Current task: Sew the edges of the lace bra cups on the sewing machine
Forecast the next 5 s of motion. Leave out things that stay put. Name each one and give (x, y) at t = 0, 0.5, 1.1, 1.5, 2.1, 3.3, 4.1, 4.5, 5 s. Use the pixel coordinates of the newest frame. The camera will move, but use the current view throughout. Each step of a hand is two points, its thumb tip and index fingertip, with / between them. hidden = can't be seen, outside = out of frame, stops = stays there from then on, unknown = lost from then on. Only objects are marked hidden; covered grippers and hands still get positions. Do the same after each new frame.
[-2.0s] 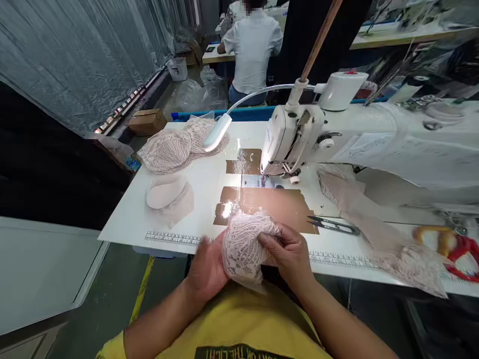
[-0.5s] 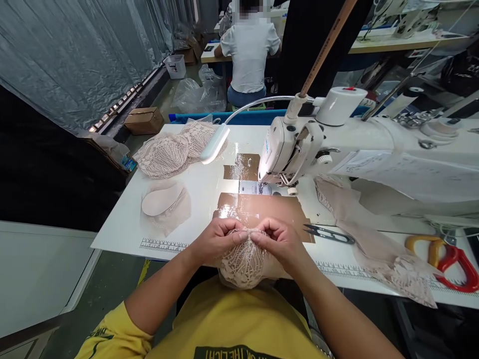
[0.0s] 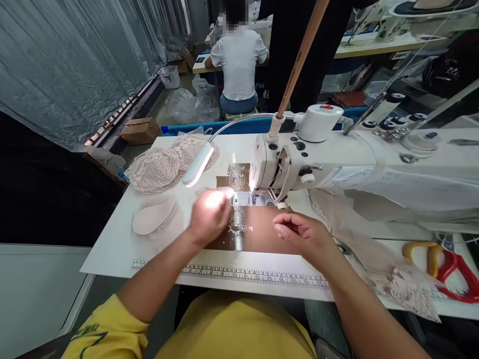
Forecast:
pale pink lace bra cup: (213, 206) (226, 211) (229, 204) (229, 203) (235, 229) (236, 228) (232, 224) (226, 220) (227, 221)
left hand: (226, 202)/(225, 210) (254, 221)/(249, 229) (249, 211)/(256, 206) (247, 207)/(253, 199) (232, 238)/(245, 247) (241, 215)/(254, 206) (238, 216)/(238, 226) (243, 235)/(254, 231) (244, 235)/(255, 229)
right hand: (279, 226)/(275, 225) (263, 223)/(256, 225) (264, 218)/(253, 211) (265, 218)/(252, 211) (266, 220)/(254, 216) (264, 215)/(256, 212) (270, 239)/(260, 239) (274, 244)/(256, 237) (274, 242)/(256, 234)

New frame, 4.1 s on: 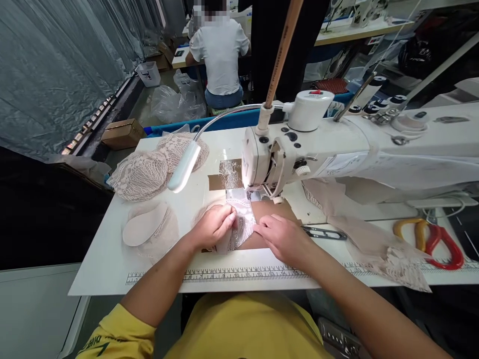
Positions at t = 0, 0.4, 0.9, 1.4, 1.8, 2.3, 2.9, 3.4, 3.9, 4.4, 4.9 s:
pale pink lace bra cup: (228, 223) (222, 220) (224, 220) (223, 219) (223, 218) (224, 215) (220, 202) (219, 194) (218, 194) (219, 195) (226, 208)
left hand: (233, 215)/(235, 225) (241, 233)/(251, 228) (242, 234)/(253, 226) (242, 231)/(253, 218) (243, 227)/(251, 218) (237, 222)/(250, 210) (238, 217)/(250, 209) (236, 204)/(249, 199) (237, 202)/(247, 196) (238, 202)/(247, 196) (233, 204)/(233, 201)
right hand: (269, 234)/(259, 236) (273, 239)/(254, 234) (272, 237)/(253, 231) (275, 233)/(256, 227) (274, 233)/(256, 228) (272, 229)/(258, 229) (264, 215)/(253, 213) (263, 210)/(250, 204) (263, 210)/(248, 203) (262, 210)/(248, 203) (263, 208)/(253, 204)

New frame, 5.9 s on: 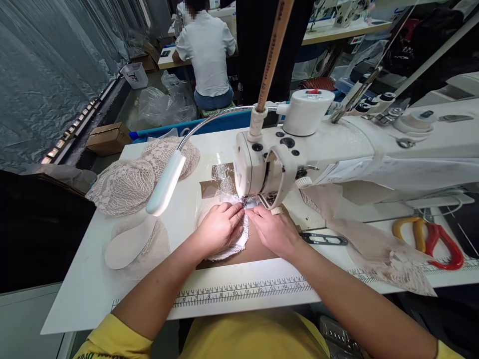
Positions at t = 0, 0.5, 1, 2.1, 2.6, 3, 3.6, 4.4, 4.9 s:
pale pink lace bra cup: (224, 225) (224, 217) (221, 209) stops
left hand: (243, 225)/(246, 210) (241, 221)/(247, 211) (242, 217)/(247, 212) (238, 225)/(246, 217) (242, 222)/(248, 211) (239, 225)/(242, 221) (238, 221)/(234, 226) (238, 219)/(233, 224) (243, 226)/(244, 222)
right hand: (259, 219)/(246, 211) (260, 219)/(246, 211) (259, 220)/(248, 219) (258, 220)/(246, 215) (258, 219)/(246, 211) (261, 219)/(247, 214) (253, 220)/(246, 216) (256, 226)/(251, 229) (257, 220)/(247, 219)

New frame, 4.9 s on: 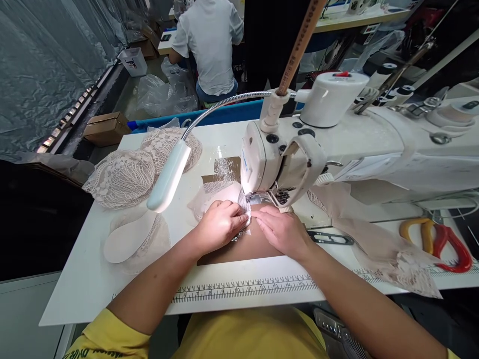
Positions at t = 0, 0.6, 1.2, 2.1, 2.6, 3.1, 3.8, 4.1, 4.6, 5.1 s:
pale pink lace bra cup: (220, 204) (217, 201) (218, 197) (200, 190) (197, 185) stops
pale pink lace bra cup: (135, 239) (135, 239) (135, 239) (135, 239) (132, 257) (240, 251) (244, 238) (241, 237) (230, 234) (224, 231)
left hand: (247, 223)/(248, 219) (247, 220)/(249, 208) (245, 214)/(250, 204) (220, 197)/(219, 182) (127, 246)/(129, 243) (236, 226)/(244, 216) (248, 222)/(251, 218) (244, 222)/(248, 207) (239, 216)/(247, 205) (248, 226)/(250, 219)

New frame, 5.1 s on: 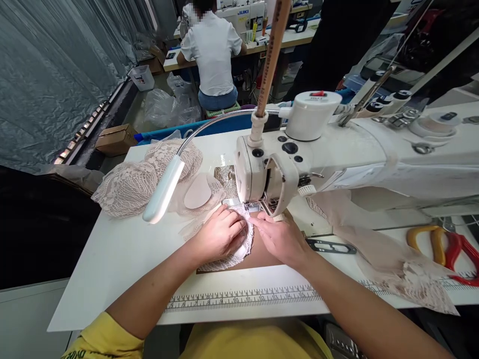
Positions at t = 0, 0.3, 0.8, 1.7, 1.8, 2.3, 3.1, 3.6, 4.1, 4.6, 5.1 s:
pale pink lace bra cup: (223, 239) (223, 239) (223, 232) (225, 229) (225, 228) (223, 219) stops
left hand: (245, 234)/(248, 227) (244, 234)/(248, 226) (239, 226)/(248, 218) (240, 225)/(249, 216) (240, 224)/(249, 216) (240, 220)/(246, 210) (237, 227)/(247, 220) (241, 226)/(248, 216) (242, 228)/(246, 211) (246, 232)/(247, 211) (243, 231)/(249, 217)
right hand: (264, 222)/(249, 222) (263, 225)/(250, 226) (263, 219)/(251, 215) (259, 220)/(248, 216) (259, 221)/(248, 216) (259, 219)/(247, 215) (258, 223)/(247, 221) (260, 223)/(248, 217) (263, 229)/(251, 227) (259, 233)/(249, 234) (260, 234)/(250, 235)

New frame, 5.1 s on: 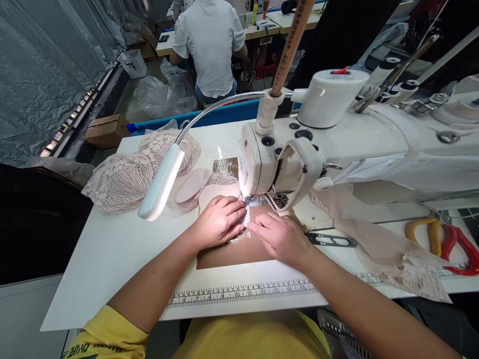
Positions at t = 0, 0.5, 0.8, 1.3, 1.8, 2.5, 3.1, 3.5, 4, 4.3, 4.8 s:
pale pink lace bra cup: (223, 209) (223, 205) (221, 200) (218, 197) (231, 222) (229, 217) (224, 206) (220, 200) (218, 201) (214, 215) (233, 250)
left hand: (245, 226)/(250, 212) (242, 219)/(248, 210) (240, 215)/(246, 207) (239, 212)/(243, 202) (245, 225)/(243, 216) (245, 224)/(250, 211) (234, 217)/(246, 206) (231, 209)/(242, 199) (237, 210)/(236, 195) (228, 224)/(235, 225) (228, 229)/(224, 202)
right hand: (262, 228)/(251, 229) (263, 222)/(252, 220) (263, 216)/(248, 210) (263, 216)/(247, 208) (265, 215)/(252, 210) (264, 222)/(253, 221) (262, 226)/(249, 221) (255, 221)/(245, 211) (259, 224)/(246, 213) (309, 240)/(293, 232) (328, 237)/(309, 229)

